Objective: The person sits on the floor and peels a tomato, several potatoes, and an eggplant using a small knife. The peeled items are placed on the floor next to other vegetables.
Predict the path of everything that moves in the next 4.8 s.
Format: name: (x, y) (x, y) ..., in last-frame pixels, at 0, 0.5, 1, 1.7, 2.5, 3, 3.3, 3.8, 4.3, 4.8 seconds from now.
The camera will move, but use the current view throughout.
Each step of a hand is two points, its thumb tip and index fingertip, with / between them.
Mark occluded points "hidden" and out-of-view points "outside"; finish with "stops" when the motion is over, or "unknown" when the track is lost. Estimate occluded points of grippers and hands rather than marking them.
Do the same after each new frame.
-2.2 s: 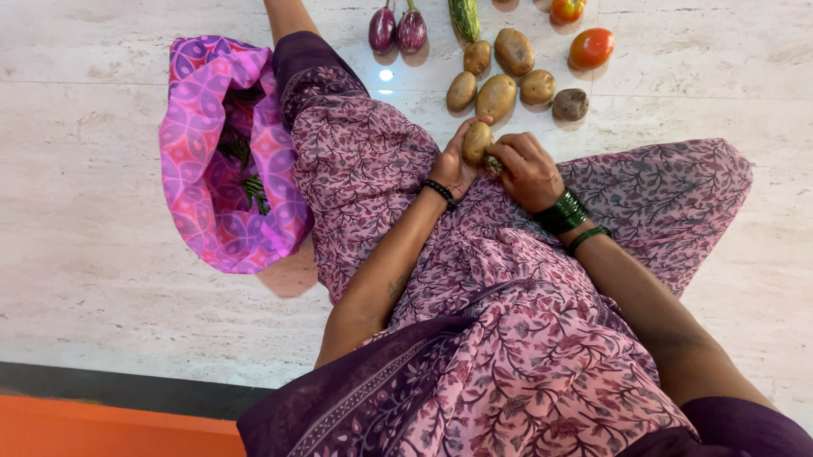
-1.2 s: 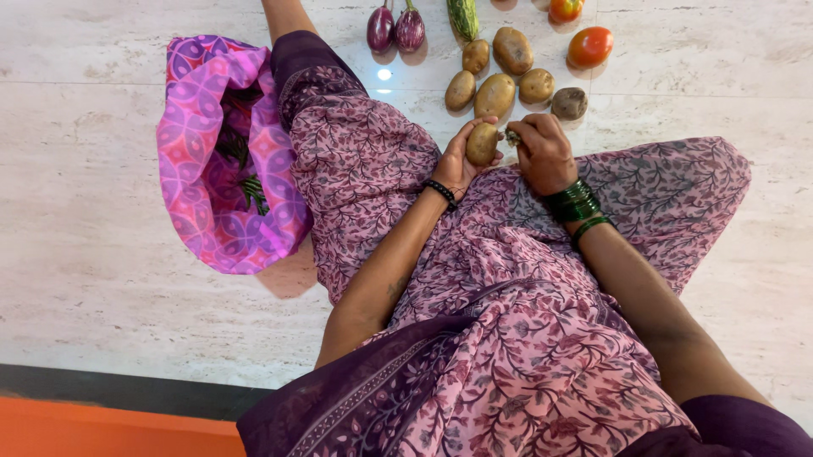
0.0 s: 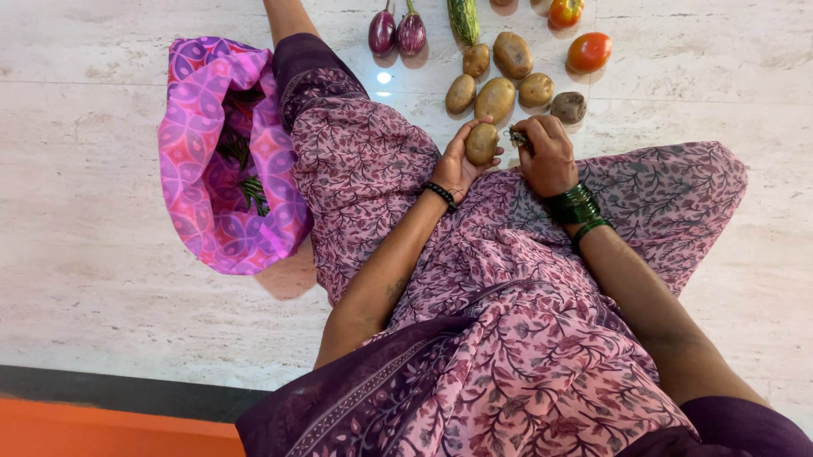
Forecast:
small dark green patterned cloth: (518, 138) (515, 143) (515, 144) (490, 161) (486, 163) (498, 148) (489, 161) (490, 161) (496, 151) (497, 150)
right hand: (523, 141)/(518, 125) (518, 142)/(513, 130) (515, 144)/(509, 129) (496, 163)/(488, 146) (489, 163)/(481, 148) (500, 151)/(492, 137) (492, 163)/(483, 148) (495, 163)/(486, 148) (502, 154)/(492, 138) (501, 158)/(491, 141)

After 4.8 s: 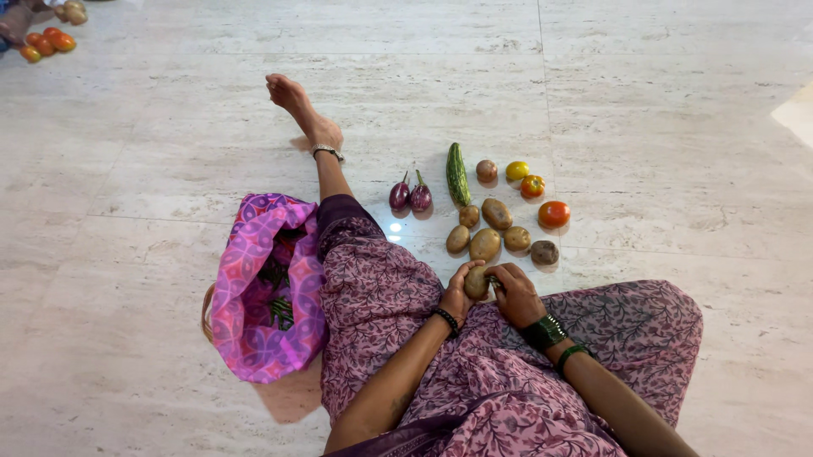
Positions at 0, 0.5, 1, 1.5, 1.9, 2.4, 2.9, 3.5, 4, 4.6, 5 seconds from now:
light brown oval potato: (476, 282) (476, 283) (478, 280) (478, 281) (477, 284) (509, 257) (512, 259) (513, 254) (506, 249) stops
small dark green patterned cloth: (493, 279) (498, 277) (502, 274) (511, 270) hidden hidden hidden hidden hidden (498, 311) (501, 322)
left hand: (466, 267)/(480, 262) (470, 269)/(484, 263) (469, 268)/(485, 263) (472, 268)/(485, 262) (466, 266)/(480, 259) (466, 266)/(482, 262) (341, 315)/(357, 268) (269, 343)/(283, 319) (275, 323)/(286, 308) (295, 343)/(304, 327) (305, 334)/(308, 320)
right hand: (497, 286)/(488, 272) (500, 280)/(495, 268) (502, 276)/(497, 265) (508, 271)/(503, 258) (472, 305)/(480, 260) (501, 274)/(518, 237) (504, 270)/(514, 243) (506, 271)/(512, 242) (500, 265)/(503, 239) (494, 307)/(492, 300) (506, 327)/(492, 316)

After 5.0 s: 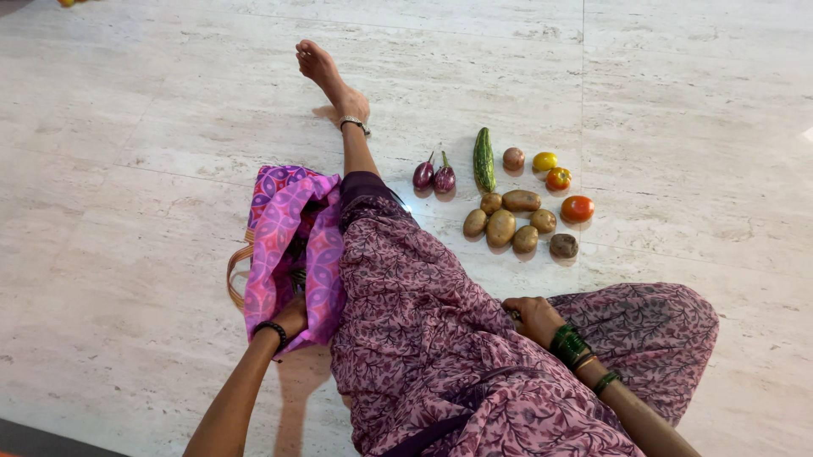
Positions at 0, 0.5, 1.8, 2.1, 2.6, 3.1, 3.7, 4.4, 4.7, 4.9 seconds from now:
small dark green patterned cloth: (513, 314) (514, 307) (528, 320) (555, 321) (583, 295) (558, 209) (536, 203) (516, 221) (507, 233) (510, 228)
striped purple eggplant: hidden (275, 264) (202, 304) (223, 291) (278, 194) (494, 190) (505, 212) (493, 215) stops
left hand: (317, 304)/(321, 292) (247, 291)/(263, 271) (178, 325)/(170, 293) (189, 317)/(181, 284) (257, 214)/(254, 167) (483, 174)/(499, 161) (497, 200)/(511, 188) (486, 203)/(499, 189) (485, 203)/(494, 187) (482, 201)/(493, 187)
right hand: (517, 320)/(505, 307) (517, 312)/(506, 299) (508, 324)/(503, 312) (525, 321)/(519, 308) (570, 288)/(565, 254) (542, 197)/(551, 179) (537, 201)/(542, 193) (514, 225)/(515, 213) (506, 239)/(506, 230) (503, 243)/(503, 238)

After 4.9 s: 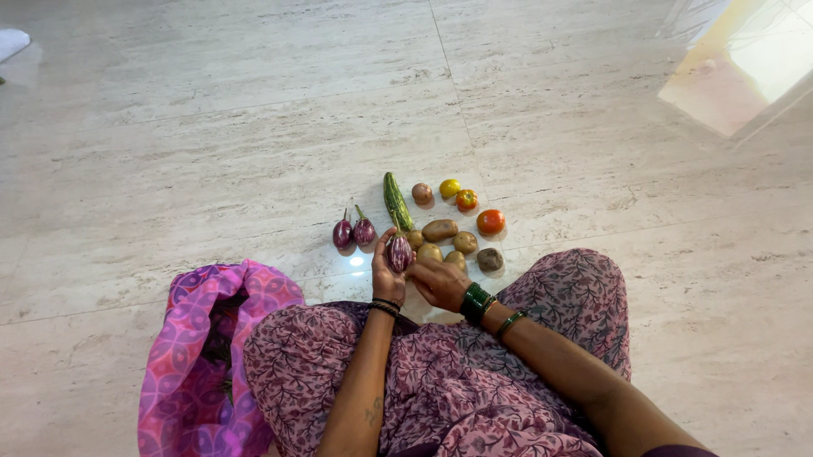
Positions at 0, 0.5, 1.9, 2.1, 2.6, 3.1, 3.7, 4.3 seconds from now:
small dark green patterned cloth: (417, 263) (420, 251) (445, 243) (444, 238) (431, 251) (412, 270) (422, 258) (419, 269)
striped purple eggplant: (398, 253) (411, 260) (400, 252) (399, 252) (413, 260) (395, 252) (415, 264) (400, 253)
left hand: (388, 245)/(393, 229) (400, 248)/(409, 234) (390, 243)/(395, 227) (391, 245)/(396, 228) (402, 247)/(411, 236) (384, 243)/(391, 229) (404, 247)/(418, 236) (389, 245)/(396, 229)
right hand: (415, 279)/(413, 274) (424, 259)/(418, 249) (433, 247)/(446, 236) (439, 243)/(445, 226) (428, 258)/(422, 244) (420, 276)/(410, 267) (428, 263)/(419, 252) (423, 272)/(413, 262)

